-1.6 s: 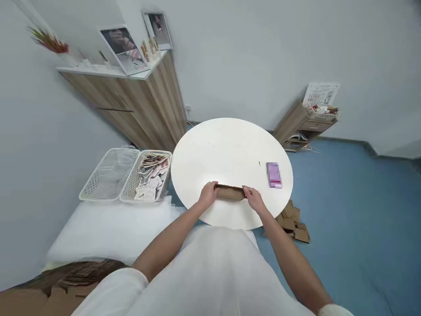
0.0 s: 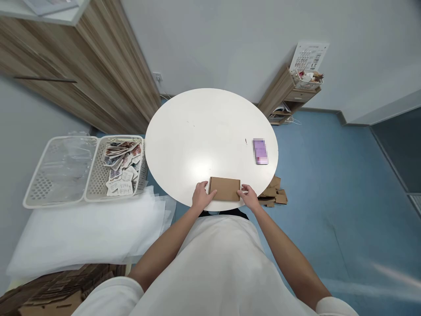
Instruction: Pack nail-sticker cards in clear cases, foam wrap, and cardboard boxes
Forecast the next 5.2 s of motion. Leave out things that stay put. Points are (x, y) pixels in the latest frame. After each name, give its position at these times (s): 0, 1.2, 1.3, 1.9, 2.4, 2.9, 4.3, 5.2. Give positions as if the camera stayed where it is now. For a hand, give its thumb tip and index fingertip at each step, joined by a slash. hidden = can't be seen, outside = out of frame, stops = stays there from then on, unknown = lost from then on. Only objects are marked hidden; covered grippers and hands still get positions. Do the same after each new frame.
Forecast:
small brown cardboard box: (224, 189) (310, 187) (308, 189) hidden hidden hidden hidden hidden
blue patterned nail-sticker card: hidden hidden hidden hidden hidden hidden (114, 162) (103, 189)
left hand: (215, 190)/(208, 182) (299, 190)/(299, 179) (295, 190)/(297, 182) (251, 186)/(248, 181) (194, 206)/(191, 198) (148, 218)/(142, 210) (116, 163)/(116, 165) (102, 191)/(107, 192)

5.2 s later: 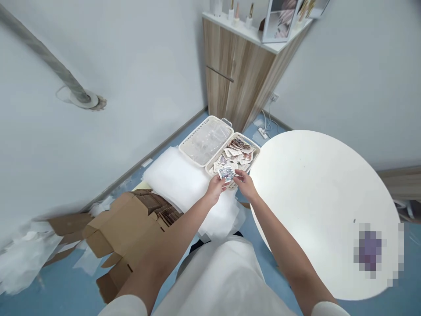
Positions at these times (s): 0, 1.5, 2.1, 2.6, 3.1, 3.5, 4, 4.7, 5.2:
blue patterned nail-sticker card: (227, 175) (349, 264) (347, 259) (329, 243) (282, 208) (263, 197) (263, 187) (263, 182) (263, 181)
left hand: (227, 177)/(226, 177) (352, 257)/(343, 247) (354, 260)/(346, 255) (327, 241)/(321, 231) (280, 211)/(278, 201) (263, 204)/(260, 192) (259, 193)/(259, 183) (259, 189)/(258, 178) (257, 203)/(253, 193)
right hand: (234, 178)/(235, 171) (372, 275)/(361, 265) (356, 281)/(364, 257) (334, 258)/(345, 243) (283, 217)/(291, 204) (264, 206)/(272, 194) (266, 195)/(273, 188) (264, 193)/(273, 185) (285, 204)/(279, 196)

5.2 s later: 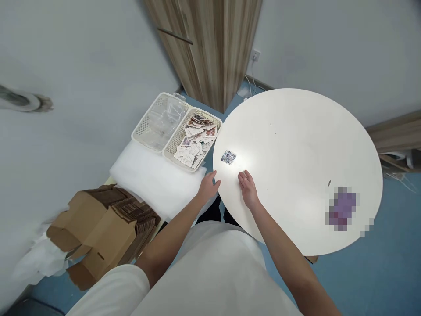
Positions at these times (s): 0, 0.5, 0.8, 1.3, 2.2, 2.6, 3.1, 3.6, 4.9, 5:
clear hinged plastic case: hidden hidden hidden hidden (176, 112) (168, 116) (163, 185) (207, 234) (306, 236) (304, 236)
left hand: (220, 181)/(218, 171) (211, 207)/(210, 196) (179, 209)/(179, 198) (157, 184)/(159, 174) (176, 122)/(171, 110) (168, 126)/(162, 113) (153, 190)/(155, 180) (198, 239)/(200, 224) (293, 231)/(290, 229) (294, 232)/(291, 231)
right hand: (245, 178)/(245, 170) (236, 197)/(229, 189) (198, 199)/(198, 189) (179, 176)/(182, 169) (175, 120)/(184, 110) (173, 124)/(180, 112) (172, 191)/(179, 176) (218, 244)/(228, 223) (304, 255)/(315, 231) (302, 260)/(314, 235)

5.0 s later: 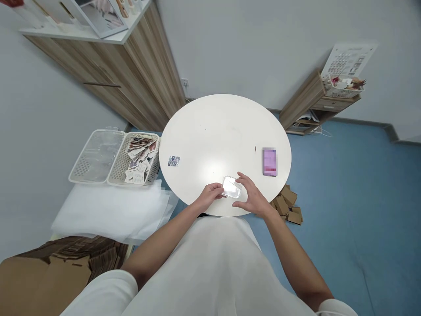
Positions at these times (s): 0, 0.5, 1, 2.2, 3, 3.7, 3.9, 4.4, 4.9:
clear hinged plastic case: (232, 188) (230, 188) (232, 186) (234, 184) (226, 185) (224, 181) (224, 177) (225, 172) (225, 171)
left hand: (225, 188)/(227, 190) (226, 201)/(227, 176) (226, 199)/(229, 176) (227, 189)/(226, 178) (219, 191)/(219, 187) (216, 193)/(215, 186) (217, 190)/(217, 182) (218, 188)/(217, 177) (201, 196)/(203, 188)
right hand: (235, 205)/(235, 182) (236, 201)/(234, 188) (237, 200)/(236, 186) (243, 179)/(239, 175) (232, 192)/(233, 183) (230, 189)/(230, 184) (230, 186)/(230, 180) (230, 184)/(232, 176) (227, 189)/(231, 176)

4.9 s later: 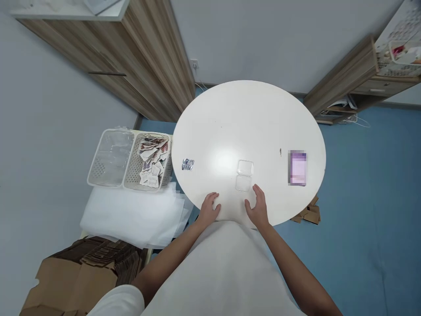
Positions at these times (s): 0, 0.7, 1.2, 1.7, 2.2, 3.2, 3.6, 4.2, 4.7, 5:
blue patterned nail-sticker card: (187, 164) (187, 165) (188, 164) (194, 170) (231, 189) (244, 182) (243, 184) (231, 208) (227, 222) (229, 223)
clear hinged plastic case: (243, 178) (243, 178) (243, 178) (243, 178) (243, 178) (243, 178) (243, 181) (233, 203) (230, 215) (231, 220)
left hand: (217, 205)/(219, 195) (183, 172)/(185, 157) (184, 171)/(187, 158) (190, 177)/(192, 161) (224, 194)/(228, 180) (237, 191)/(238, 177) (235, 186)/(235, 179) (222, 203)/(224, 194) (217, 215)/(222, 206) (219, 215)/(223, 206)
right hand: (247, 201)/(252, 187) (192, 173)/(197, 160) (192, 171)/(197, 157) (199, 179)/(204, 164) (237, 198)/(239, 181) (247, 187)/(250, 174) (247, 189)/(251, 179) (246, 205)/(242, 196) (244, 215)/(243, 198) (252, 219)/(243, 202)

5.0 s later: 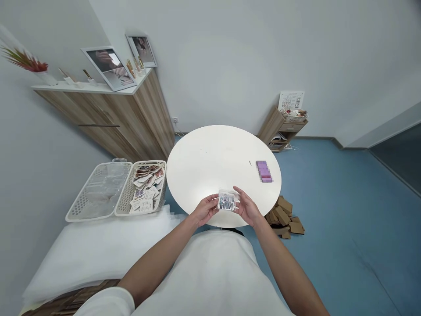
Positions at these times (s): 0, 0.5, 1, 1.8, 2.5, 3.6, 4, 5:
blue patterned nail-sticker card: (228, 202) (230, 199) (243, 195) (241, 195) (198, 187) (182, 179) stops
clear hinged plastic case: (228, 201) (230, 198) (243, 194) (242, 194) (198, 187) (182, 178) stops
left hand: (219, 201)/(220, 196) (224, 200)/(224, 195) (240, 201)/(239, 207) (237, 200)/(236, 201) (196, 194)/(193, 189) (183, 186)/(172, 183) (195, 208)/(182, 204) (152, 289)/(143, 277)
right hand: (242, 192)/(234, 188) (241, 200)/(239, 195) (252, 198)/(250, 191) (249, 197)/(248, 192) (203, 193)/(205, 185) (185, 193)/(191, 176) (200, 209)/(200, 193) (184, 259)/(176, 255)

